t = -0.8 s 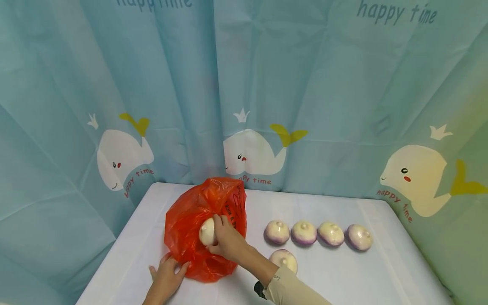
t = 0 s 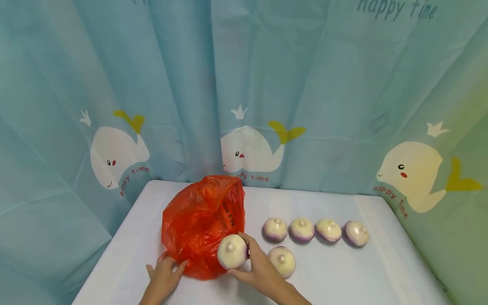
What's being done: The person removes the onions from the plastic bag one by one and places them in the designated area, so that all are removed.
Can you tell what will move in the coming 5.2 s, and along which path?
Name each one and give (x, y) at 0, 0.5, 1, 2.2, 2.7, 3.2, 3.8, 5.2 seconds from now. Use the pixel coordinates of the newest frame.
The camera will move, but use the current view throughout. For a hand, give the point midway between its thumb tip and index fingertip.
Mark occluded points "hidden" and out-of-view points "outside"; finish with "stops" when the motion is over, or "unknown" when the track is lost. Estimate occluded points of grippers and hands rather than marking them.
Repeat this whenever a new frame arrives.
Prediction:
white and purple onion: (233, 252) (274, 246) (303, 244) (308, 261) stops
right hand: (233, 253) (278, 248) (307, 248) (312, 263) (312, 263) (312, 263) (301, 237) (215, 218)

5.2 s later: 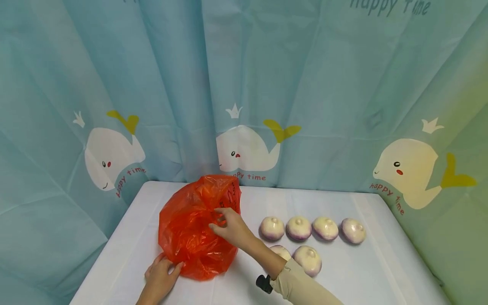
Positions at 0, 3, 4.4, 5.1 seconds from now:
right hand: (211, 218) (208, 209) (201, 209) (200, 223)

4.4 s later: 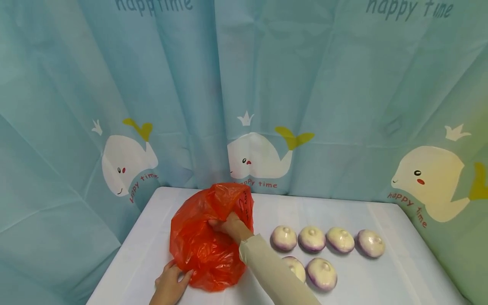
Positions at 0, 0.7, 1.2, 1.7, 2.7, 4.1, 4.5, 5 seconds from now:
white and purple onion: hidden (214, 231) (213, 237) (217, 248) (241, 270) (321, 271) (347, 268) (359, 266)
right hand: (212, 217) (211, 231) (214, 244) (213, 248) (239, 272) (322, 273) (351, 270) (363, 268)

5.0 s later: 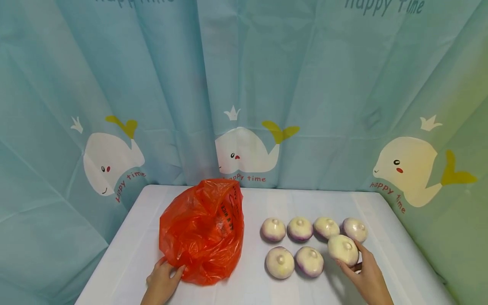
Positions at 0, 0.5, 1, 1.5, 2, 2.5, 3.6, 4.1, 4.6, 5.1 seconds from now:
white and purple onion: (343, 251) (338, 263) stops
right hand: (347, 253) (342, 266) (345, 267) (346, 268) (351, 262) (344, 246) (300, 226) (281, 223) (260, 221) (240, 220)

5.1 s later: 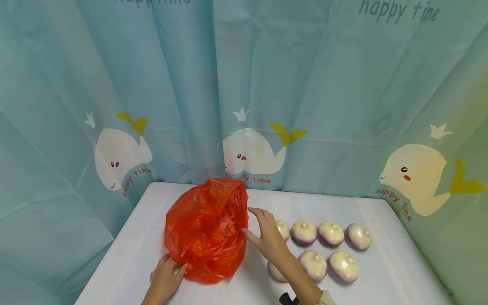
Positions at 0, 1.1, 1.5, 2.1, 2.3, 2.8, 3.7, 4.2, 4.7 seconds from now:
right hand: (245, 220) (214, 229) (210, 228) (201, 226) (201, 226) (201, 215) (193, 214) unknown

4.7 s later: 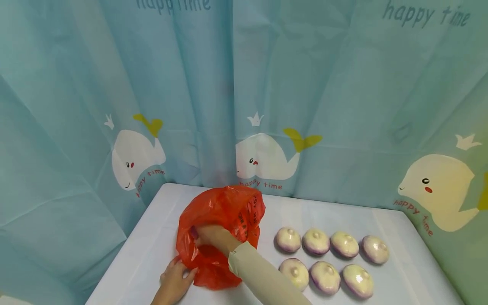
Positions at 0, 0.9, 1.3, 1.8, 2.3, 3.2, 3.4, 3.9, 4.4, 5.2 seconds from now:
white and purple onion: (197, 233) (212, 237) (216, 233) (227, 235) (245, 251) (298, 254) (321, 262) (353, 268) (375, 271) (406, 292)
right hand: (197, 242) (206, 243) (208, 237) (219, 241) (238, 254) (295, 236) (316, 244) (357, 250) (380, 268) (406, 291)

